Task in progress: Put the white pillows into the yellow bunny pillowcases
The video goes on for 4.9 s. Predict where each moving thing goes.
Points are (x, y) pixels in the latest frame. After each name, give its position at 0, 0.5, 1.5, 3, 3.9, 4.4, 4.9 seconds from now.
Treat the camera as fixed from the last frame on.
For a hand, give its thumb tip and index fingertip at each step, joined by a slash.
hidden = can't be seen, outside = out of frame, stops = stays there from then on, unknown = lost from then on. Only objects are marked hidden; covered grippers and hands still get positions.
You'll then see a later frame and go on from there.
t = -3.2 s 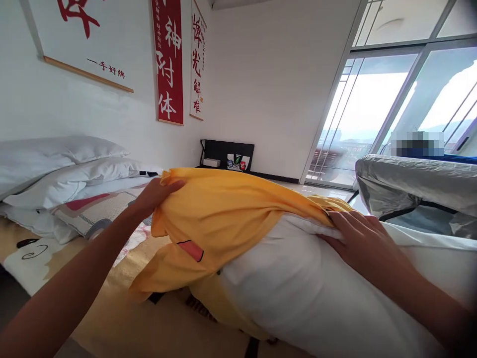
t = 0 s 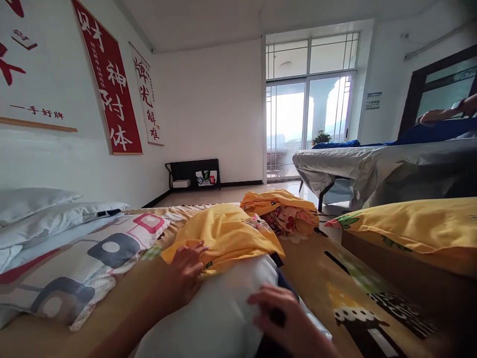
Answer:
white pillow with navy stripe: (220, 308) (226, 324) stops
yellow bunny pillowcase: (222, 237) (214, 236) (214, 262) (214, 264) (237, 276) (231, 225) (229, 219)
left hand: (199, 271)/(202, 273) (198, 267)/(201, 271) (178, 319)/(166, 332) (175, 326)/(172, 332) (150, 258)/(134, 246) (150, 205)/(135, 202) (180, 203)/(186, 204)
right hand: (248, 313)/(240, 301) (268, 235)/(263, 230) (273, 280)/(261, 260) (306, 316)/(284, 292) unknown

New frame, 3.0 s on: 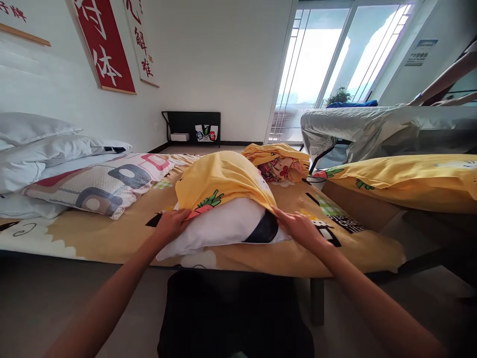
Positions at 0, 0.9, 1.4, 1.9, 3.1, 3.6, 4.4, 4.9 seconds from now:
white pillow with navy stripe: (227, 224) (227, 224) (227, 224) (227, 224) (243, 154) (245, 164) (240, 170) (240, 171)
yellow bunny pillowcase: (222, 182) (250, 164) (239, 154) (235, 160) hidden (233, 166) stops
left hand: (192, 218)/(189, 222) (182, 152)/(162, 153) (167, 128)/(149, 127) (190, 138)/(195, 142) (202, 143)/(203, 145) (219, 159)/(216, 161) (238, 162)/(235, 164) (242, 159)/(244, 163)

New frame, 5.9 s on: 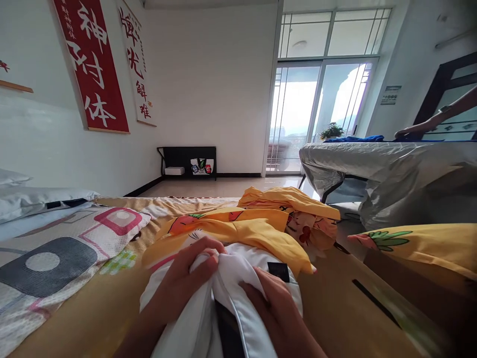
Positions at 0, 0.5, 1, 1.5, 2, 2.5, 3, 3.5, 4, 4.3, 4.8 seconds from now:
white pillow with navy stripe: (227, 298) (225, 301) (239, 300) (233, 306) (223, 312) (230, 318) (227, 313) (229, 312) (222, 295) (230, 288) (240, 281)
yellow bunny pillowcase: (231, 231) (231, 231) (231, 231) (231, 231) (231, 231) (231, 231) (226, 231) (231, 228) (230, 220) (227, 221) (217, 221)
left hand: (222, 255)/(224, 260) (225, 255)/(223, 263) (251, 236)/(248, 249) (247, 247)/(239, 260) (240, 243)/(234, 259) (229, 241)/(232, 244) (211, 249)/(215, 229) (215, 230)/(220, 229) (192, 221)/(199, 217) (191, 230)/(198, 225) (197, 240)/(191, 239)
right hand: (241, 283)/(236, 299) (237, 274)/(238, 284) (236, 324)/(250, 276) (242, 313)/(225, 278) (237, 302)/(233, 264) (252, 299)/(232, 267) (260, 319)/(226, 277) (245, 293)/(214, 262) (212, 262)/(205, 257) (228, 246)/(223, 248) (257, 240)/(247, 235)

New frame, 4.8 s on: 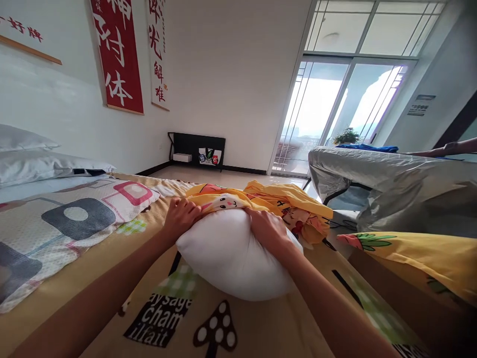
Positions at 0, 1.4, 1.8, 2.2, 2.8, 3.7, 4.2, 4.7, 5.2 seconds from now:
white pillow with navy stripe: (235, 251) (243, 310) (244, 311) (241, 310) (241, 310) (274, 297) (269, 289) (267, 286) (258, 275)
yellow bunny pillowcase: (222, 201) (212, 232) (214, 230) (212, 232) (208, 229) (208, 229) (208, 229) (208, 218) (204, 217)
left hand: (204, 212)/(199, 211) (160, 250)/(166, 239) (188, 213)/(186, 214) (205, 206)/(203, 205) (205, 192)/(208, 193) (256, 293)/(264, 260) (218, 251)/(227, 242) (213, 223)/(213, 222) (226, 213)/(233, 209)
right hand: (254, 220)/(246, 216) (265, 259)/(256, 253) (269, 261)/(257, 251) (274, 265)/(260, 259) (272, 265)/(258, 258) (314, 278)/(331, 253) (242, 278)/(240, 242) (235, 276)/(236, 245) (208, 277)/(210, 245)

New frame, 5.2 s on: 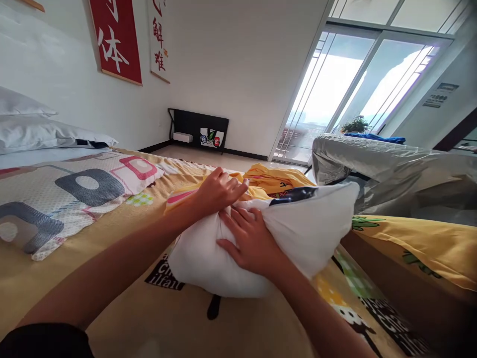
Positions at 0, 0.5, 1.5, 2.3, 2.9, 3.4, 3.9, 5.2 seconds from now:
white pillow with navy stripe: (265, 239) (263, 223) (287, 238) (295, 232) (303, 239) (292, 251) (273, 245) (259, 275)
yellow bunny pillowcase: (220, 187) (223, 181) (227, 190) (225, 192) (229, 195) (227, 200) (228, 198) (208, 209)
left hand: (237, 186)/(242, 184) (209, 194)/(206, 183) (224, 204)/(225, 206) (211, 232)/(213, 234) (212, 243)/(220, 242) (202, 244)/(207, 249) (210, 230)/(216, 234) (248, 220)/(248, 205)
right hand: (220, 239)/(221, 214) (253, 197)/(248, 185) (232, 258)/(228, 240) (229, 249)/(217, 238) (231, 251)/(220, 240) (213, 283)/(205, 274) (282, 264)/(292, 240) (294, 324)/(317, 301)

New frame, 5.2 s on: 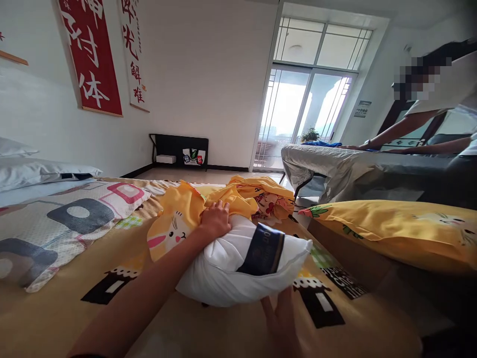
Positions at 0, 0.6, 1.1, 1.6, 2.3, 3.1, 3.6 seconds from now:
white pillow with navy stripe: (238, 261) (189, 256) (114, 267) (151, 254) (144, 259) (139, 240) (158, 251)
yellow bunny pillowcase: (194, 214) (193, 188) (188, 189) (182, 190) (159, 192) (128, 166) (116, 203)
left hand: (227, 220)/(227, 209) (197, 190)/(200, 194) unknown
right hand: (265, 289)/(277, 267) (181, 311)/(191, 263) (91, 333)/(81, 287) (138, 251)/(145, 233) (143, 278)/(141, 249) (138, 228)/(141, 211) (147, 273)/(157, 235)

